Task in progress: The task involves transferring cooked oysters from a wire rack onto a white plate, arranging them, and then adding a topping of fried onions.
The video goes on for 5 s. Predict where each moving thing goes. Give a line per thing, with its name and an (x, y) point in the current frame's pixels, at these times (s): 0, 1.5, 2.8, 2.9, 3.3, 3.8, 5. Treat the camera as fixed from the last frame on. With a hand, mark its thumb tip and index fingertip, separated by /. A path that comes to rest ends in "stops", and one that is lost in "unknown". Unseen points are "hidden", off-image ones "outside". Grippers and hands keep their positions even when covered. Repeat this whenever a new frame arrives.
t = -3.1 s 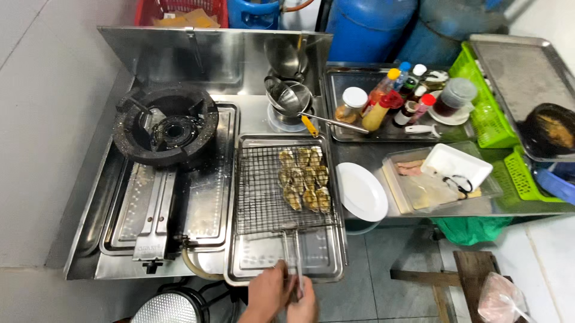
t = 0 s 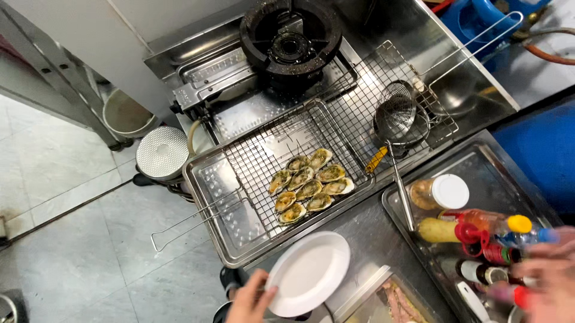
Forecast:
white oval plate: (308, 273) (226, 237) stops
metal tongs: hidden (323, 248) (286, 219) (304, 225) (313, 231) (308, 235) (252, 214)
grilled half-shell oyster: (286, 201) (286, 201) (286, 201) (286, 201) (286, 201) (282, 205) (240, 208)
left hand: (276, 289)/(272, 285) (208, 258)/(209, 245) (211, 256)/(212, 240) (208, 256)/(209, 242) (180, 268)/(197, 276) (193, 284)/(206, 286) (192, 296)/(204, 297)
right hand: (519, 258)/(523, 241) (326, 263)/(332, 266) (291, 234)/(300, 236) (306, 239)/(310, 245) (318, 243)/(320, 253) (314, 245)/(314, 256) (257, 220)/(269, 221)

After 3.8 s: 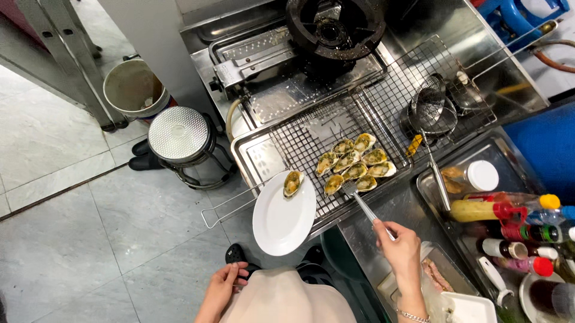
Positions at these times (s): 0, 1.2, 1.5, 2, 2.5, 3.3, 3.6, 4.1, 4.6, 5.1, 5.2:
metal tongs: (367, 211) (319, 190) (321, 189) (397, 208) (394, 214) (391, 218) (355, 224) (349, 223) (370, 206) (362, 206) (361, 206)
grilled half-shell oyster: (333, 185) (292, 186) stops
grilled half-shell oyster: (366, 184) (366, 184) (366, 184) (366, 184) (366, 184) (358, 185) (318, 192) (307, 193) stops
left hand: (235, 263)/(247, 265) (232, 276)/(243, 276) (233, 276)/(244, 276) (237, 275)/(246, 277) (239, 274)/(248, 276) (240, 276)/(248, 277) (239, 276)/(248, 278) (239, 276)/(247, 278) (239, 277)/(248, 278) (237, 275)/(246, 278) (234, 274)/(243, 276)
right hand: (376, 220)/(372, 231) (328, 195)/(333, 197) (330, 195)/(335, 196) (402, 219)/(399, 230) (402, 224)/(396, 236) (400, 232)/(393, 238) (365, 237)/(359, 242) (358, 234)/(353, 248) (375, 219)/(369, 226) (365, 216)/(358, 224) (365, 215)/(357, 225)

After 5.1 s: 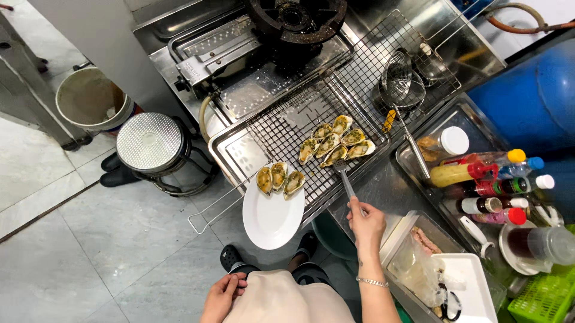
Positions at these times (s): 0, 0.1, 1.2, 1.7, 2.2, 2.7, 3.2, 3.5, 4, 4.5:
metal tongs: (349, 187) (348, 187) (290, 210) (335, 182) (343, 167) (340, 162) (350, 174) (349, 208) (329, 236) (347, 232)
grilled half-shell oyster: (334, 156) (334, 156) (254, 195) stops
grilled half-shell oyster: (307, 150) (307, 150) (307, 150) (307, 150) (307, 150) (307, 150) (312, 151) (313, 177) (301, 197) (297, 198)
left hand: (235, 276)/(244, 276) (232, 275)/(241, 275) (214, 276)/(225, 277) (224, 279)/(233, 277) (236, 283)/(246, 282) (234, 285)/(243, 283) (228, 284)/(238, 283) (222, 280)/(232, 283) (212, 278)/(221, 281) (226, 278)/(234, 281)
right hand: (353, 196)/(347, 205) (352, 195)/(346, 206) (301, 220)/(309, 225) (340, 197)/(344, 202) (351, 174)/(351, 190) (349, 170)/(352, 183) (358, 184)/(356, 197) (359, 223)/(355, 230) (332, 254)/(331, 260) (354, 247)/(347, 258)

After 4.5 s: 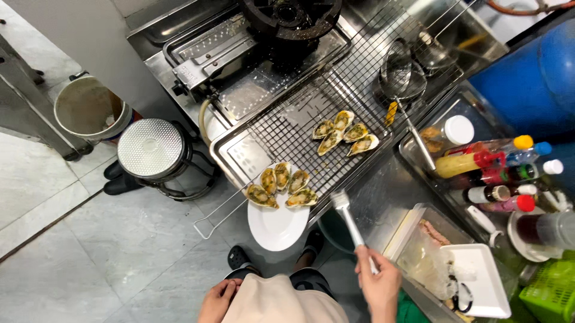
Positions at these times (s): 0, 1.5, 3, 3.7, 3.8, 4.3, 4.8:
metal tongs: (353, 230) (364, 154) (353, 150) (339, 153) (339, 154) (319, 191) (297, 197)
grilled half-shell oyster: (330, 142) (328, 141) (280, 200) stops
grilled half-shell oyster: (323, 129) (323, 129) (323, 129) (321, 128) (320, 127) (270, 181) (256, 214)
left hand: (234, 281)/(242, 283) (251, 280)/(260, 280) (245, 287)/(254, 285) (240, 286)/(249, 284) (238, 285)/(248, 283) (236, 286)/(245, 282) (240, 295)/(248, 289)
right hand: (361, 245)/(354, 255) (374, 161)/(375, 178) (362, 162)/(359, 172) (346, 160)/(342, 172) (347, 160)/(343, 170) (336, 189)/(338, 198) (311, 200)/(319, 196)

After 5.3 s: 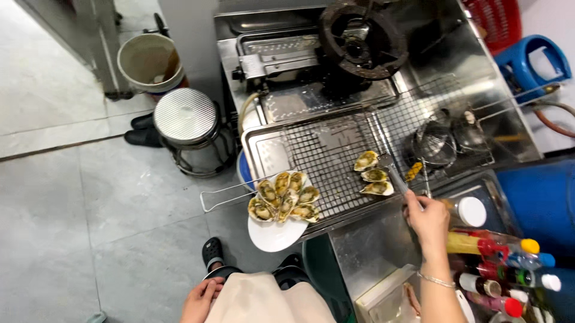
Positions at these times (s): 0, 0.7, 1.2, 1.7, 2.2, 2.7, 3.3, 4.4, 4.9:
metal tongs: (398, 180) (397, 178) (397, 178) (375, 166) (292, 187) (261, 186) (325, 155) (398, 203) (397, 205)
grilled half-shell oyster: (366, 161) (366, 161) (365, 157) (329, 160) (261, 222) (255, 229) stops
left hand: (214, 279)/(223, 279) (212, 276)/(221, 277) (214, 280)/(222, 280) (226, 293)/(235, 290) (235, 301)/(245, 294) (254, 252)/(249, 245) (257, 244)/(243, 230) (201, 278)/(202, 283) (199, 276)/(202, 280)
right hand: (406, 191)/(403, 208) (406, 184)/(399, 200) (405, 187)/(402, 195) (392, 175)/(390, 183) (311, 178)/(308, 180) (271, 173)/(270, 170) (344, 174)/(338, 164) (407, 209)/(397, 220) (407, 209)/(398, 219)

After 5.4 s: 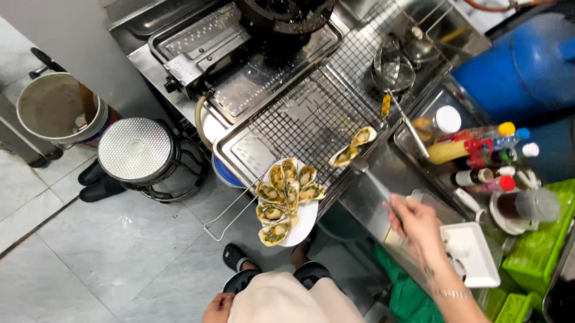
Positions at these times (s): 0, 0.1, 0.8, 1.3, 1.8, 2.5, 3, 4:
metal tongs: (378, 186) (371, 209) (332, 260) (336, 257) (336, 255) (407, 166) (391, 171) (380, 173)
grilled half-shell oyster: (344, 156) (336, 173) (314, 210) stops
grilled half-shell oyster: (363, 136) (363, 136) (363, 136) (363, 136) (363, 136) (363, 136) (375, 136) (360, 138)
left hand: (231, 295)/(234, 296) (230, 295)/(233, 296) (227, 295)/(232, 296) (227, 297)/(233, 298) (229, 298)/(234, 299) (240, 294)/(245, 295) (246, 294)/(252, 297) (226, 299)/(231, 299)
right hand: (393, 196)/(383, 205) (384, 221)/(374, 229) (338, 276)/(327, 277) (343, 278)/(334, 279) (346, 277)/(336, 278) (416, 180)/(409, 190) (397, 173)/(389, 181) (386, 188)/(380, 196)

